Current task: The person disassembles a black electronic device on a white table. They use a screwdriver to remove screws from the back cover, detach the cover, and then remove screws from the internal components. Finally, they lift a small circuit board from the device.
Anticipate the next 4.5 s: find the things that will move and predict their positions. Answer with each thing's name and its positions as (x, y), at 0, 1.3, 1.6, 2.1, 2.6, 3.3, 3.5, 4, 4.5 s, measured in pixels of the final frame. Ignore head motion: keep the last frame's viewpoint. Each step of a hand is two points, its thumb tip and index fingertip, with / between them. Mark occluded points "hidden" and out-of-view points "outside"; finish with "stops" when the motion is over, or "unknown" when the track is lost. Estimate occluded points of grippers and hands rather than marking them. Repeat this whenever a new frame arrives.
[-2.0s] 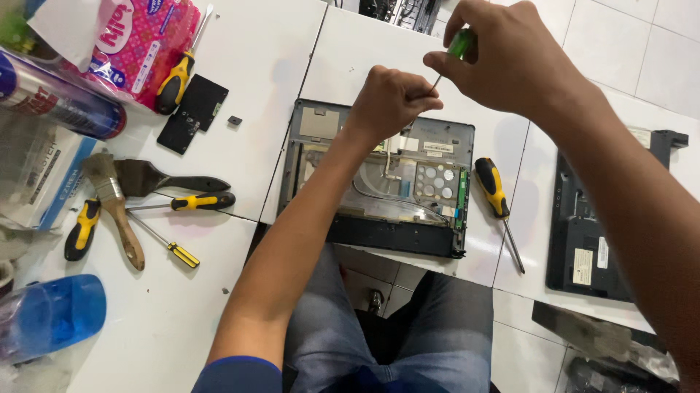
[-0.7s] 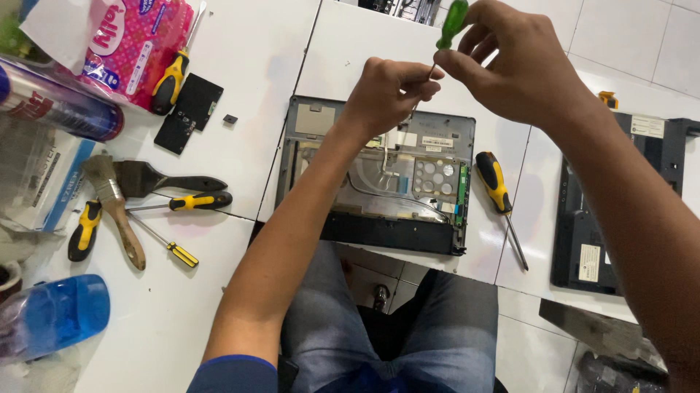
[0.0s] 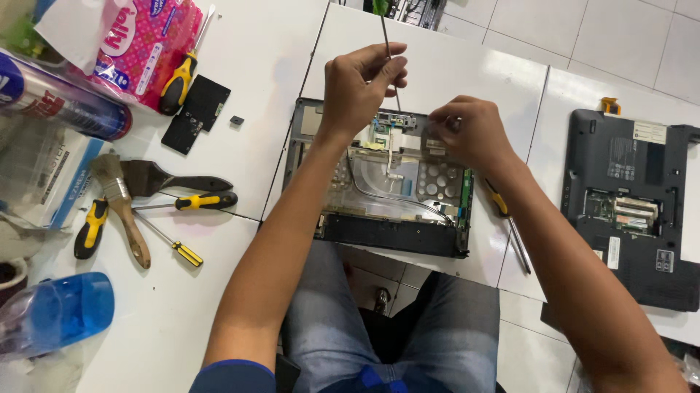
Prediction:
green-handled screwdriver: (385, 28) (411, 74) (448, 129) (529, 141) (519, 151) (513, 141) (507, 133) (488, 122) (477, 127)
left hand: (404, 62)/(405, 46) (393, 95)/(395, 88) (414, 124)/(419, 120) (411, 138)/(407, 137) (404, 131)/(407, 130) (385, 88)/(384, 88) (379, 85)/(389, 80) (358, 97)/(371, 78) (366, 114)/(377, 92)
right hand: (432, 129)/(428, 121) (429, 126)/(432, 107) (440, 124)/(437, 103) (540, 132)/(529, 143) (526, 139)/(515, 151) (520, 135)/(508, 141) (512, 128)/(502, 136) (488, 118)/(493, 120) (476, 119)/(481, 125)

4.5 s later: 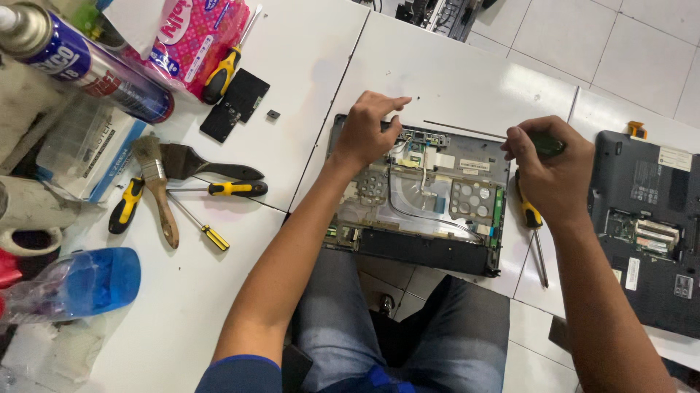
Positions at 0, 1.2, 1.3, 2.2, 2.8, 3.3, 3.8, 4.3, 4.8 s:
green-handled screwdriver: (510, 138) (463, 115) (466, 115) (499, 119) (474, 146) (466, 144) (471, 136) (468, 79) (441, 102)
left hand: (397, 119)/(410, 98) (380, 128)/(390, 121) (381, 128)/(390, 122) (397, 138)/(395, 122) (391, 139)/(395, 126) (389, 133)/(394, 125) (387, 131)/(395, 126) (387, 133)/(396, 122) (381, 134)/(397, 122)
right hand: (510, 130)/(514, 136) (453, 98)/(469, 115) (455, 96)/(471, 116) (489, 97)/(514, 113) (443, 156)/(443, 137) (449, 160)/(444, 142) (447, 154)/(443, 133) (467, 63)/(468, 69) (438, 94)/(439, 96)

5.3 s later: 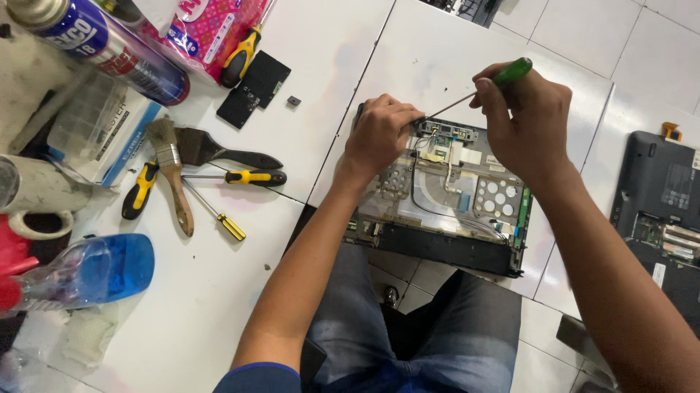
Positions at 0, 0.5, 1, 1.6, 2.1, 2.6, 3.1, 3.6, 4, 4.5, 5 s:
green-handled screwdriver: (483, 90) (453, 85) (456, 75) (460, 72) (467, 72) (458, 73) (454, 65) (449, 70) (419, 39) (422, 73) (422, 76)
left hand: (407, 123)/(423, 113) (407, 123)/(425, 111) (439, 109)/(448, 94) (442, 108)/(442, 102) (442, 103)/(453, 88) (448, 100)/(457, 84) (454, 98)/(444, 92) (457, 103)/(447, 88) (435, 69)/(425, 54) (411, 89)/(406, 85) (408, 90)/(406, 88)
right hand: (482, 78)/(479, 83) (447, 76)/(452, 84) (450, 59)/(465, 81) (461, 50)/(467, 48) (471, 66)/(466, 40) (467, 58)/(457, 46) (439, 69)/(471, 47) (469, 55)/(473, 33) (419, 129)/(418, 120) (417, 127)/(418, 124) (472, 108)/(470, 101)

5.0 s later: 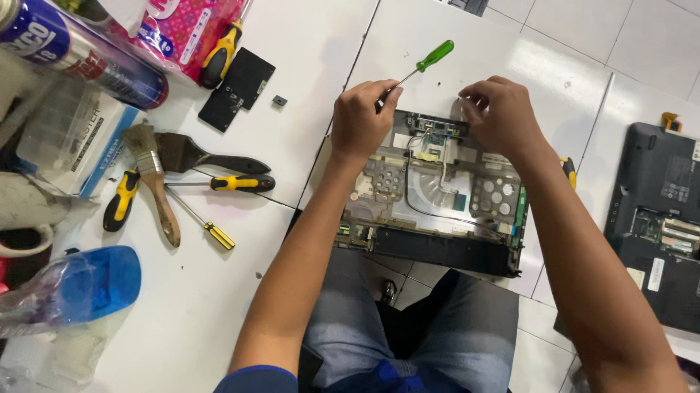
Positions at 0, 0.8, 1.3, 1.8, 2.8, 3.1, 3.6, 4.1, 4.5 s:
green-handled screwdriver: (413, 72) (430, 113) (429, 115) (430, 115) (433, 114) (432, 113) (431, 113) (433, 113) (443, 115)
small narrow circuit board: (437, 127) (448, 129) (450, 130) (452, 130) (463, 129) (464, 130) stops
left hand: (399, 87)/(398, 85) (418, 132)/(414, 114) (416, 133)/(414, 114) (421, 130)/(419, 108) (425, 130)/(420, 113) (423, 127)/(417, 111) (425, 127)/(416, 111) (426, 127)/(415, 114) (433, 138)/(435, 113)
right hand: (467, 103)/(465, 96) (471, 141)/(473, 129) (475, 140)/(476, 128) (466, 134)/(467, 122) (466, 133)/(469, 119) (462, 136)/(466, 121) (456, 135)/(462, 120) stops

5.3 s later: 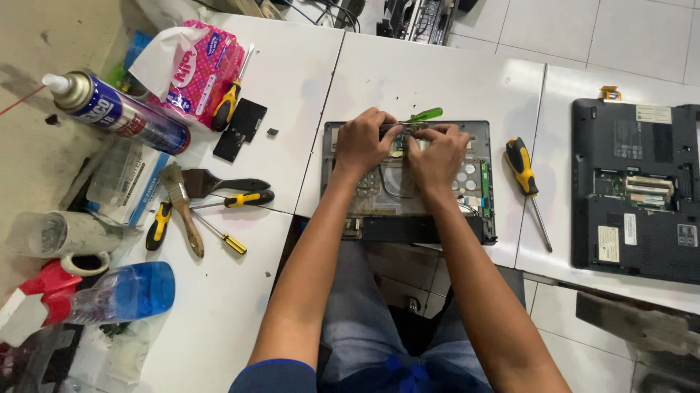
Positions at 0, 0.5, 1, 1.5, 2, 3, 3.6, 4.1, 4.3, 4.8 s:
green-handled screwdriver: (408, 121) (409, 126) (405, 112) (407, 115) (400, 112) (402, 92) (395, 111) stops
small narrow circuit board: (402, 127) (399, 129) (402, 116) (404, 120) (420, 120) (408, 104) (408, 133) stops
left hand: (401, 127)/(395, 124) (400, 132)/(397, 128) (396, 119)/(394, 116) (392, 127)/(398, 116) (386, 114)/(387, 101) (415, 116)/(409, 116) (401, 141)/(399, 130) (395, 139)/(394, 134) (390, 135)/(391, 132) (389, 135)/(388, 129)
right hand: (406, 139)/(414, 138) (409, 142)/(414, 140) (409, 141)/(414, 138) (418, 118)/(417, 114) (443, 124)/(444, 115) (425, 145)/(423, 131) (429, 133)/(433, 128) stops

